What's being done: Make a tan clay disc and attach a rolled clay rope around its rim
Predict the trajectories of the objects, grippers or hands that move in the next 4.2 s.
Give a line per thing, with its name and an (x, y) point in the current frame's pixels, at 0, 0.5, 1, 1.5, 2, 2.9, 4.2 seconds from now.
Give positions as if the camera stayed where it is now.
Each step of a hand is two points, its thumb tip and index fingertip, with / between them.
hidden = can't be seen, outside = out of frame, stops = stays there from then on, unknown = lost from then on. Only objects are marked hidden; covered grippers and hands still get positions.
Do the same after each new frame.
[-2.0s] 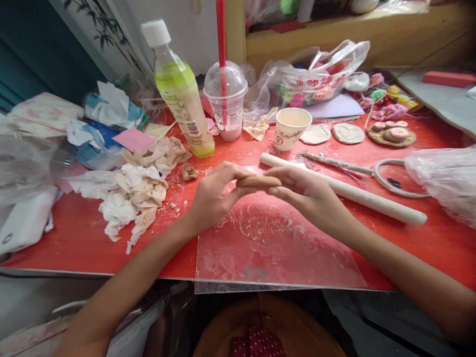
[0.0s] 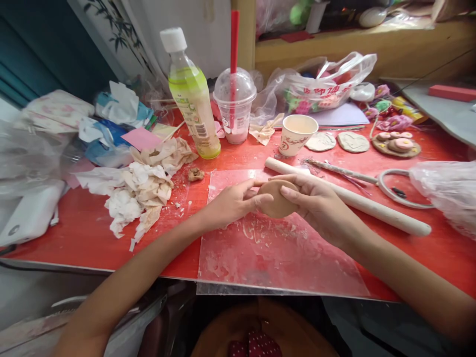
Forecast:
tan clay disc: (277, 198) (256, 206) stops
green-labelled drink bottle: (194, 106) (194, 106) (194, 106) (179, 97) hidden (292, 195) (287, 176)
left hand: (270, 197)/(273, 187) (246, 169)/(243, 170) (180, 58)/(186, 56) unknown
right hand: (278, 187)/(266, 183) (285, 180)/(275, 157) (278, 190)/(271, 160) (275, 202)/(270, 158) (258, 282)/(215, 144) (254, 256)/(258, 148) (256, 234)/(315, 125)

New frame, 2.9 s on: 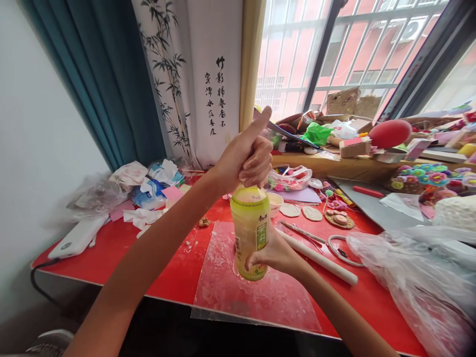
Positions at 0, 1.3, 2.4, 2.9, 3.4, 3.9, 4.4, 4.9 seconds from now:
green-labelled drink bottle: (251, 228) (252, 222) (254, 231) (253, 235) (252, 244) (250, 244) (251, 249) (252, 245)
left hand: (259, 96)/(248, 159) (243, 182)/(258, 178) (251, 162)/(252, 170) (257, 169)/(250, 177) (245, 216)/(249, 208) (250, 173)/(237, 182) (245, 220)/(244, 217) (244, 178)/(230, 192)
right hand: (237, 261)/(244, 210) (240, 256)/(267, 204) (243, 265)/(266, 211) (243, 269)/(269, 210) (241, 281)/(264, 217) (242, 275)/(264, 219) (240, 279)/(264, 221) (245, 266)/(274, 220)

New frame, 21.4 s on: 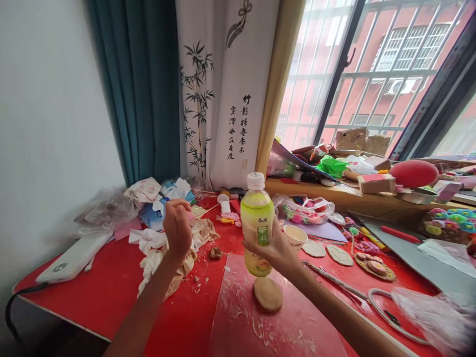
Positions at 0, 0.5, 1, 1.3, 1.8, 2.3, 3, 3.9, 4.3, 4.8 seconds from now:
green-labelled drink bottle: (257, 228) (225, 207) stops
white bottle cap: (256, 180) (231, 185) (234, 181) (234, 179) (230, 180) stops
right hand: (244, 242)/(255, 217) (219, 215)/(226, 207) (223, 210)/(226, 204) (222, 215)/(225, 209) (237, 172)/(234, 169) (232, 172)/(230, 175) (231, 176)/(229, 173) (258, 206)/(252, 212) (272, 291)/(263, 258) (290, 264)/(278, 254)

